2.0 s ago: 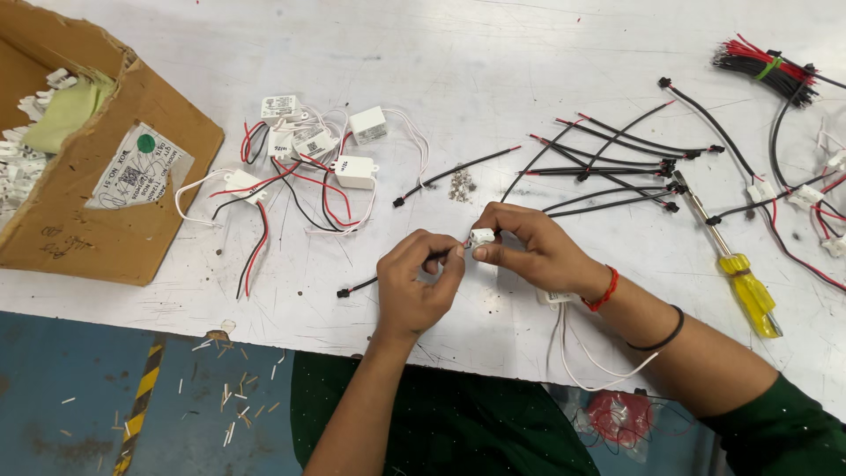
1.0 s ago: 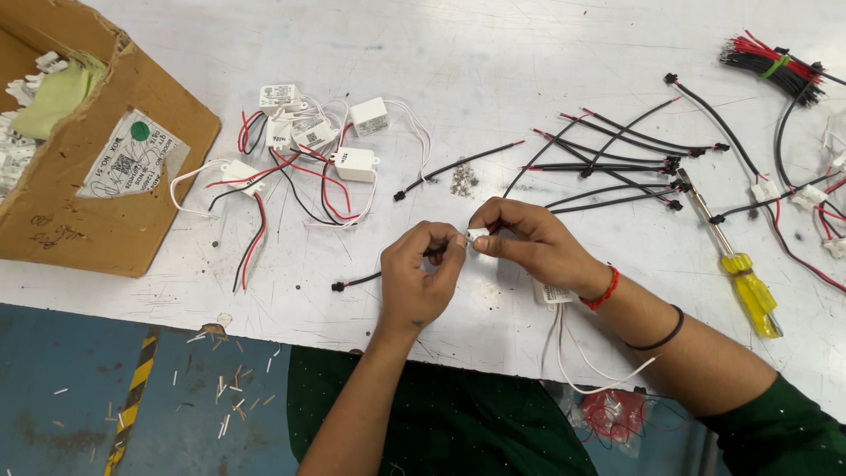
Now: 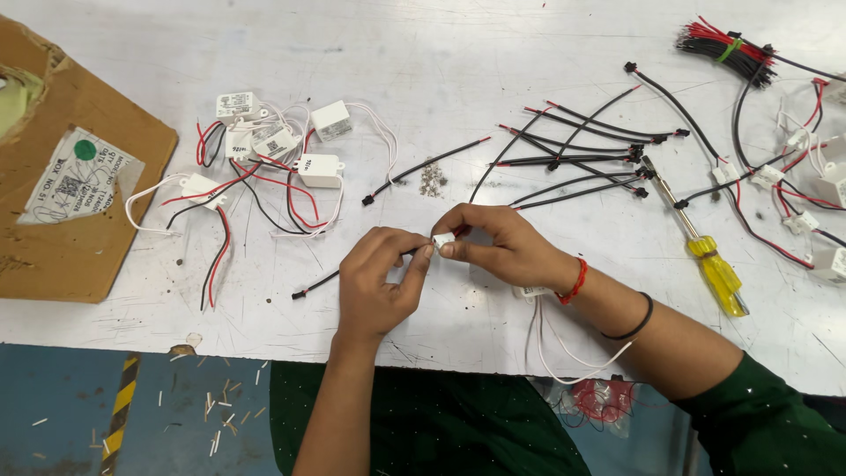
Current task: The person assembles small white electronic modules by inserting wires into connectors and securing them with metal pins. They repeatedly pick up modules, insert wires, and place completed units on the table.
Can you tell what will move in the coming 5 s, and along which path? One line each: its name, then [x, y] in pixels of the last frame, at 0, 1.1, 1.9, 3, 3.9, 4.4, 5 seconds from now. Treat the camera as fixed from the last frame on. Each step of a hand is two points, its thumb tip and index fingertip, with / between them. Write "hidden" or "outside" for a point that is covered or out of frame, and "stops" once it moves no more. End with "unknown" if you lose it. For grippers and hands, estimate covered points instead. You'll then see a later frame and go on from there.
small white terminal connector: [444, 241] [440, 242] [444, 236] [435, 257] [432, 249] [465, 250] [450, 244]
black sleeved cable with plug: [345, 270] [342, 264] [336, 219] [322, 293] [326, 205] [464, 139] [528, 166]
white module with wire leads: [534, 288] [534, 288] [522, 299] [524, 302] [526, 296] [537, 367] [476, 379]
left hand: [428, 247]/[426, 241] [420, 247]/[418, 246] [418, 239]/[424, 234] [423, 265]/[393, 256] [416, 252]/[419, 242] [468, 255]/[458, 231] [452, 251]/[445, 230]
right hand: [444, 251]/[437, 240] [440, 255]/[438, 235] [452, 244]/[444, 235] [444, 265]/[430, 255] [452, 259]/[440, 250] [477, 236]/[472, 233] [469, 235]/[462, 236]

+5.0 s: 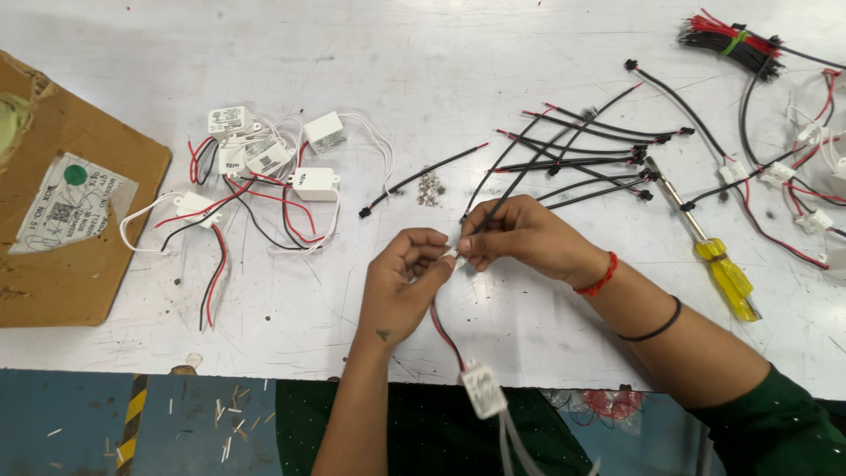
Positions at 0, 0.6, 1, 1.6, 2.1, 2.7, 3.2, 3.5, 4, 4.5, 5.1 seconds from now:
black sleeved cable with plug: [527, 169] [498, 162] [487, 173] [476, 179] [465, 169] [450, 162] [455, 184] [461, 178] [484, 161] [475, 171] [461, 171]
white module with wire leads: [482, 391] [427, 404] [426, 400] [428, 398] [432, 396] [427, 394] [426, 396] [426, 396] [430, 394] stops
left hand: [452, 261]/[445, 239] [458, 272]/[451, 254] [466, 284]/[461, 257] [455, 278]/[451, 252] [452, 281]/[450, 255] [454, 284]/[449, 258] [455, 283]/[446, 256] [456, 283]/[447, 256] [455, 281]/[443, 253] [462, 286]/[451, 253] [454, 278]/[446, 246]
right hand: [468, 244]/[462, 245] [471, 250]/[463, 240] [481, 254]/[467, 239] [472, 243]/[491, 228] [478, 263]/[471, 256] [474, 276]/[475, 261] [480, 236]/[477, 235] [473, 245]/[474, 234] [471, 252]/[476, 239] [474, 250]/[476, 237] [469, 255]/[475, 244]

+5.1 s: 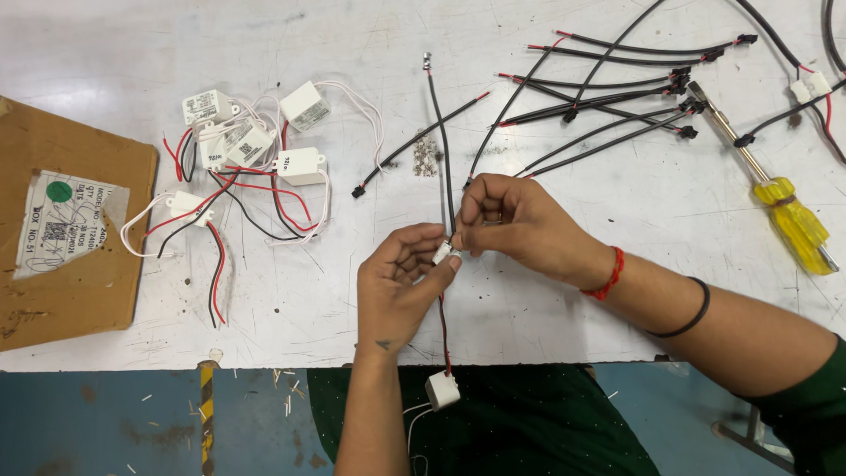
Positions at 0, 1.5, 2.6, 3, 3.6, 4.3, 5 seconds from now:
black sleeved cable with plug: [444, 143] [487, 142] [486, 131] [494, 129] [501, 130] [507, 148] [534, 178]
left hand: [454, 262]/[442, 228] [444, 264]/[404, 252] [448, 259]/[423, 229] [452, 259]/[428, 232] [452, 261]/[433, 244] [443, 261]/[410, 250] [443, 262]/[414, 258]
right hand: [465, 238]/[470, 225] [461, 229]/[453, 202] [460, 210]/[459, 211] [457, 205]/[454, 206] [459, 238]/[450, 224] [453, 253]/[453, 242] [448, 256]/[452, 246]

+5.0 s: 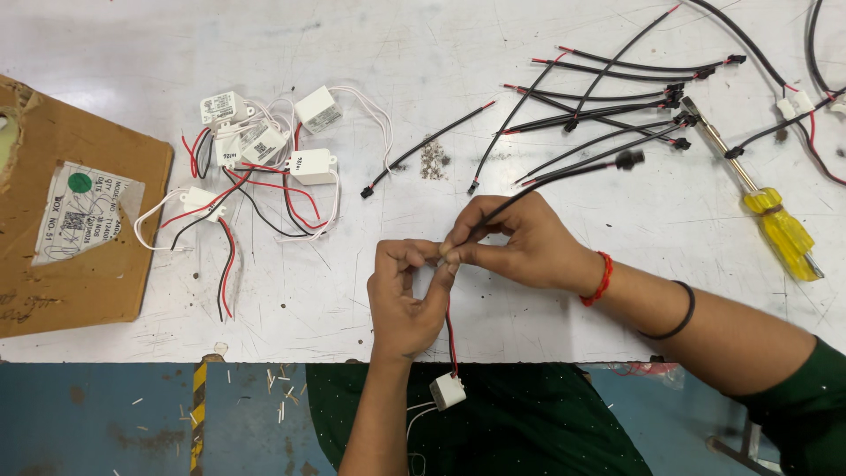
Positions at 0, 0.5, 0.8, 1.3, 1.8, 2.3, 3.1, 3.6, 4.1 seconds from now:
small white terminal connector: [447, 255] [449, 258] [444, 260] [443, 263] [456, 261] [462, 242] [341, 227] outside outside
black sleeved cable with plug: [539, 184] [533, 157] [541, 177] [550, 194] [493, 138] [517, 124] [276, 176] outside outside
white module with wire leads: [448, 390] [448, 390] [449, 388] [450, 388] [452, 392] [451, 386] [487, 347] outside outside
left hand: [449, 263]/[422, 259] [450, 266]/[419, 261] [449, 265]/[417, 262] [447, 266]/[417, 262] [457, 268]/[435, 251] [450, 260]/[435, 244] [407, 255]/[390, 254] [425, 273]/[420, 264] [438, 263]/[434, 261]
right hand: [455, 257]/[459, 248] [463, 248]/[458, 226] [462, 250]/[466, 235] [458, 259]/[463, 240] [463, 232]/[460, 223] [476, 203]/[472, 197] [472, 334]/[452, 300] outside outside

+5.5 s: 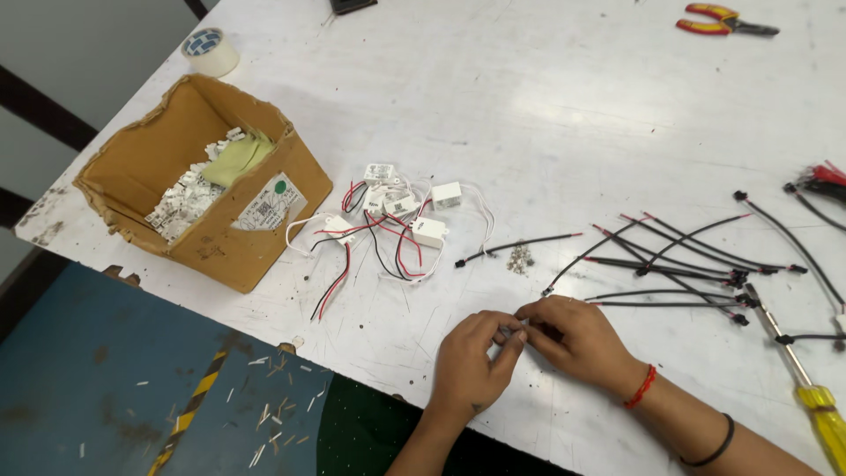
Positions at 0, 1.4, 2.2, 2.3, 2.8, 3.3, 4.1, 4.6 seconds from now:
white module with wire leads: [428, 233] [428, 233] [428, 233] [428, 233] [453, 225] [447, 234] [452, 234] [427, 232]
white module with wire leads: [447, 196] [447, 196] [447, 196] [447, 196] [447, 196] [431, 202] [425, 201] [419, 208]
left hand: [520, 336]/[515, 326] [414, 227]/[396, 220] [431, 239]/[418, 232] [431, 239]/[418, 231] [433, 238]/[429, 231] [403, 226]/[404, 220] [466, 267]/[436, 216] [435, 244]/[408, 208]

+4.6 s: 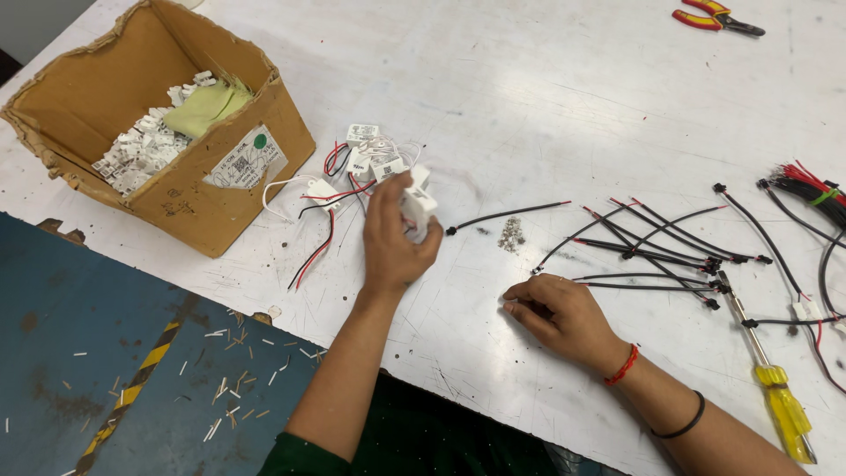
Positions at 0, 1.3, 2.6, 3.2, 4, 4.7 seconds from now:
white module with wire leads: [418, 206] [531, 284] [537, 299] [533, 298] [524, 309] [530, 314]
left hand: [432, 217]/[408, 176] [529, 308]/[527, 288] [509, 257]/[491, 254] [500, 261]/[495, 261] [477, 236]/[473, 231] [487, 249]/[490, 246]
right hand: [509, 310]/[507, 301] [512, 325]/[508, 289] [505, 336]/[515, 292] [504, 335]/[518, 287] [497, 347]/[523, 306] [502, 346]/[513, 310]

